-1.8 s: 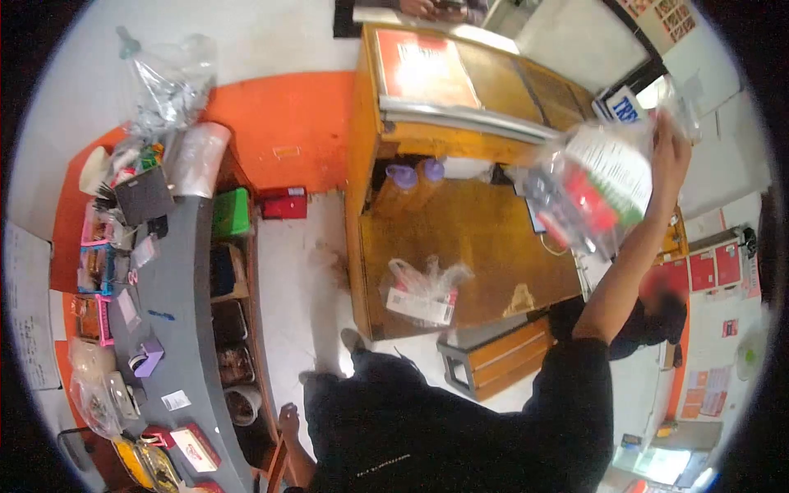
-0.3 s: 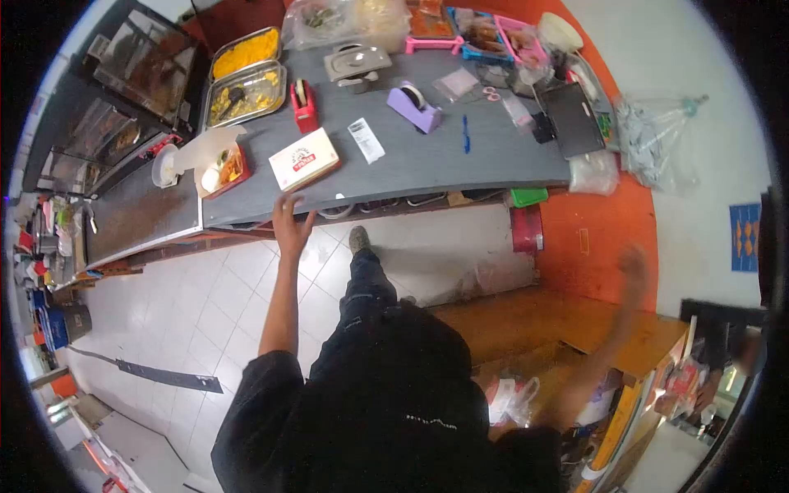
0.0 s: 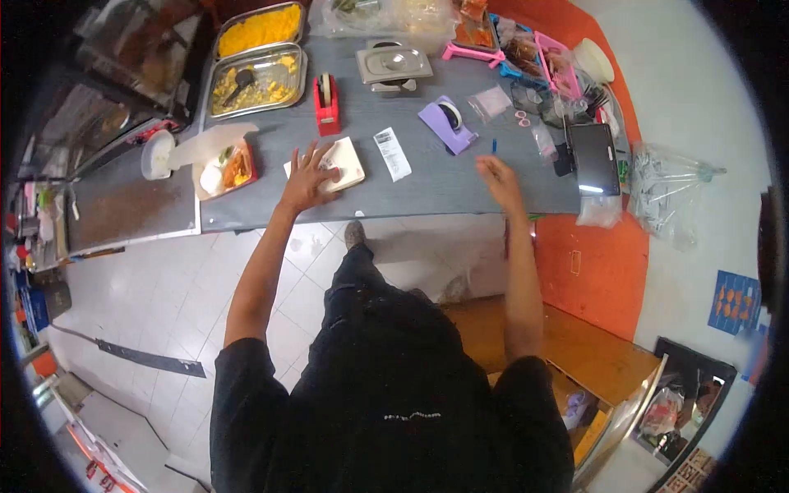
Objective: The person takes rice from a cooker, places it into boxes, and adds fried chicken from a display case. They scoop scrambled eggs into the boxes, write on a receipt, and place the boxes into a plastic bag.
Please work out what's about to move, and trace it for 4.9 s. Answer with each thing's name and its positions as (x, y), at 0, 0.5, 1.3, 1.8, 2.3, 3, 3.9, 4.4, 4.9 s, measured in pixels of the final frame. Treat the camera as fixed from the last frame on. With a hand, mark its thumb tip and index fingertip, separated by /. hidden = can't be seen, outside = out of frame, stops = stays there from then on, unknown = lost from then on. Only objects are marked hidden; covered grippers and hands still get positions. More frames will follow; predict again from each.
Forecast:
white and red takeaway box: (329, 168) (331, 168) (335, 164) (334, 165) (332, 171) (341, 165) (338, 177) (360, 164) (360, 164)
white paper receipt: (392, 154) (392, 154) (392, 154) (392, 154) (384, 165) (330, 169) (336, 179) (361, 170) (362, 167)
left hand: (333, 195)/(335, 176) (347, 185)/(342, 170) (352, 185)/(341, 165) (352, 183)/(335, 167) (384, 170)/(378, 177) (328, 158)/(324, 154) (343, 190)/(326, 182) (380, 201)/(370, 174) (386, 196)/(376, 171)
right hand: (479, 166)/(477, 159) (466, 135)/(466, 137) (373, 173)/(376, 178) (357, 176)/(373, 166) (394, 158)/(400, 166) (473, 149)/(474, 154) (419, 118)/(427, 112) (473, 135)/(471, 141) (450, 168)/(453, 174)

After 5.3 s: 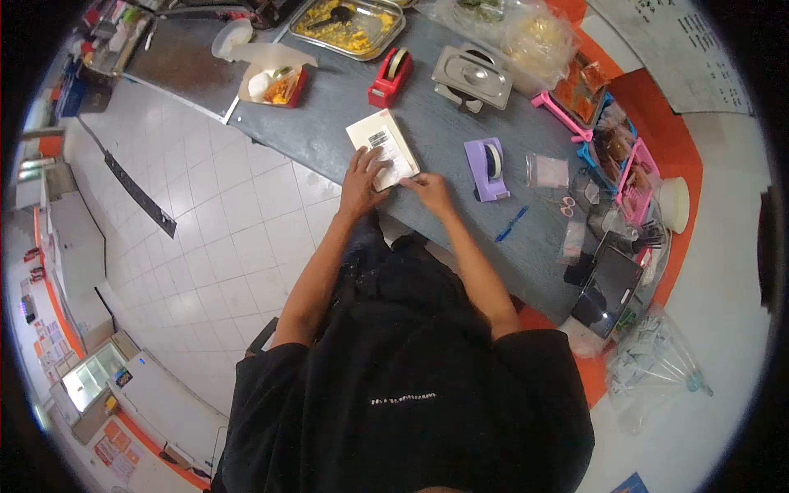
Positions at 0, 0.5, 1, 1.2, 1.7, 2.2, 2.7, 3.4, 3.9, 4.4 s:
white and red takeaway box: (274, 83) (274, 83) (268, 81) (265, 79) (273, 81) (283, 87) (302, 92) (301, 101) (303, 98) (311, 94)
left hand: (385, 190)/(389, 163) (282, 73)/(264, 51) (241, 51)/(244, 50) (247, 40)/(250, 40) (242, 95)/(252, 81) (257, 89)/(271, 74) (278, 86)/(274, 71) (271, 82)/(279, 89) (269, 112)/(289, 84) (297, 118)/(304, 100)
right hand: (403, 181)/(411, 187) (409, 159)/(417, 157) (285, 86)/(302, 95) (276, 68)/(286, 72) (291, 61)/(306, 62) (290, 86)/(291, 71) (312, 95)/(339, 96) (319, 93)/(337, 99) (316, 119)/(317, 100) (334, 116)/(331, 108)

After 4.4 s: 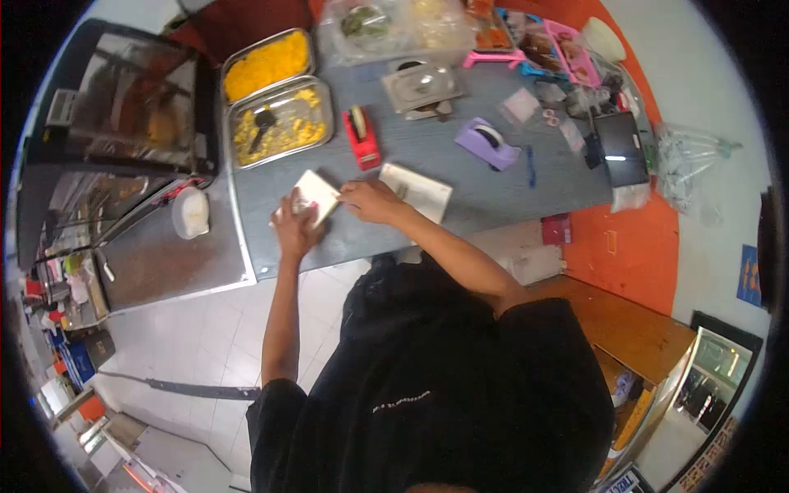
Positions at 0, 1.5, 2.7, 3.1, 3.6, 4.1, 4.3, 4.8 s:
white and red takeaway box: (417, 192) (417, 192) (407, 194) (450, 186) (443, 181) stops
white and red takeaway box: (309, 202) (315, 216) (320, 240) (405, 198) (417, 188) stops
white paper receipt: (415, 195) (415, 195) (407, 194) (464, 187) (453, 181) stops
clear plastic carrier bag: hidden hidden hidden hidden hidden (626, 196) (623, 193) (643, 191)
left hand: (320, 230)/(312, 212) (335, 236)/(321, 232) (333, 249)/(320, 247) (412, 216)/(407, 203) (430, 193)/(417, 177) (647, 225)/(650, 220) (645, 220)/(650, 206) (628, 202)/(630, 177)
right hand: (353, 204)/(344, 199) (328, 226)/(335, 221) (411, 235)/(395, 178) (455, 214)/(477, 168) (572, 185)/(571, 179) (636, 187)/(636, 188) (626, 190)/(625, 191) (653, 194)/(647, 191)

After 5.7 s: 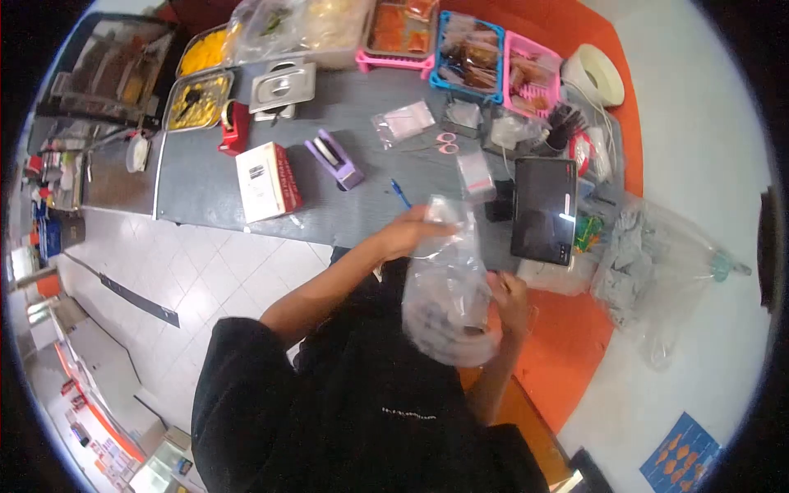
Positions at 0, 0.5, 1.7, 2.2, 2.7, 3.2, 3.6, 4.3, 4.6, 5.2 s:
thin white tape roll: (327, 152) (327, 152) (347, 143) (351, 137) (298, 181) (328, 220) (369, 245) (384, 235) (390, 253) (443, 248)
black tape dispenser spool: hidden hidden (338, 143) (339, 137) (282, 182) (318, 221) (369, 248) (403, 252) (416, 273) (399, 259)
clear plastic carrier bag: (449, 286) (263, 265) (198, 228) (231, 233) (278, 242) (309, 273) (338, 286) (356, 286) (370, 299) (378, 304)
left hand: (454, 230)/(457, 223) (206, 274)/(219, 244) (178, 233)/(177, 225) (220, 220)/(216, 218) (276, 181)/(287, 177) (319, 223)/(327, 222) (359, 245)/(365, 247) (389, 243)/(388, 233) (406, 263)/(401, 249) (390, 261)/(396, 246)
right hand: (497, 279)/(492, 286) (334, 166)/(343, 171) (335, 152)/(351, 161) (336, 144)/(349, 148) (286, 196)/(303, 195) (309, 243)/(330, 251) (355, 272)/(372, 280) (394, 275)/(407, 283) (410, 291)/(430, 291) (438, 261)/(471, 246)

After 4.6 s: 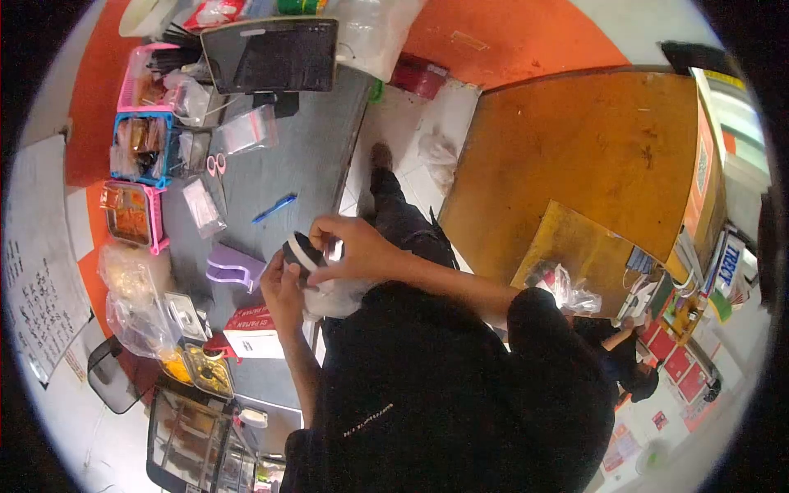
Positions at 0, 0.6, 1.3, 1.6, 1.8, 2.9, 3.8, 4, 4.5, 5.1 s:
thin white tape roll: (302, 254) (320, 174) (269, 170) stops
black tape dispenser spool: (301, 255) (297, 258) (235, 331) (219, 289) (216, 286) (220, 278) stops
clear plastic carrier bag: (335, 297) (347, 284) (320, 364) (327, 392) (330, 395) (315, 395) (313, 401) (319, 395) (319, 412) (321, 432)
left hand: (295, 259)/(292, 250) (297, 270)/(290, 253) (274, 372)/(264, 361) (293, 405)/(285, 396) (299, 408)/(292, 400) (319, 403)/(314, 392) (328, 408)/(330, 401) (329, 400)/(334, 399) (325, 420)/(326, 420) (322, 431)/(321, 439)
right hand: (314, 273)/(322, 242) (313, 202)/(303, 155) (249, 329)/(239, 317) (227, 291)/(222, 282) (225, 288)/(219, 281) (309, 400)/(312, 394) (325, 409)/(328, 405) (327, 392)/(324, 389) (311, 398)/(307, 398) (321, 426)/(303, 433)

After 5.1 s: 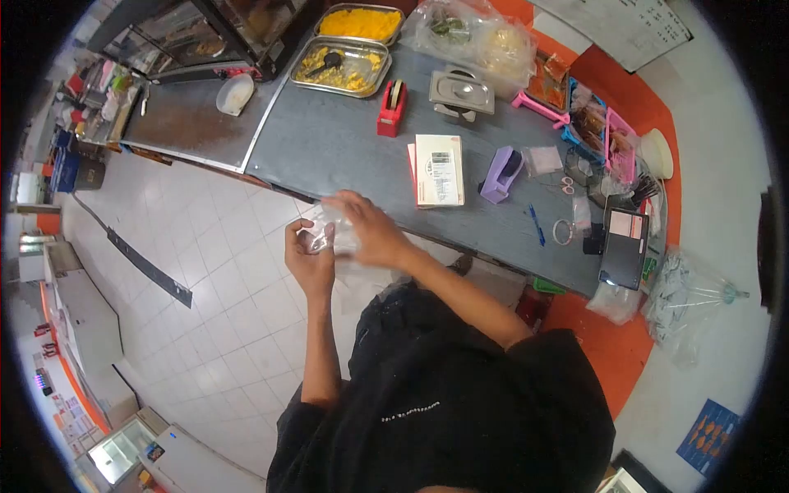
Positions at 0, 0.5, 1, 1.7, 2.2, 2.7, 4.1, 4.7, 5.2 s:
clear plastic carrier bag: (333, 234) (349, 226) (357, 231) (349, 240) (353, 240) (351, 230) (376, 238) (397, 238) (382, 239)
left hand: (325, 233)/(307, 227) (291, 259)/(282, 252) (314, 247)/(307, 254) (294, 224)/(290, 237) (345, 231)/(338, 229) (323, 218)/(326, 232) (335, 203)/(328, 214) (373, 215)/(367, 214) (370, 207)/(371, 203)
right hand: (349, 238)/(340, 204) (417, 196)/(411, 186) (409, 190)/(408, 188) (394, 236)/(397, 216) (360, 221)/(367, 217) (361, 203)/(367, 203) (373, 206)/(377, 196) (405, 187)/(404, 146) (404, 200)/(396, 157)

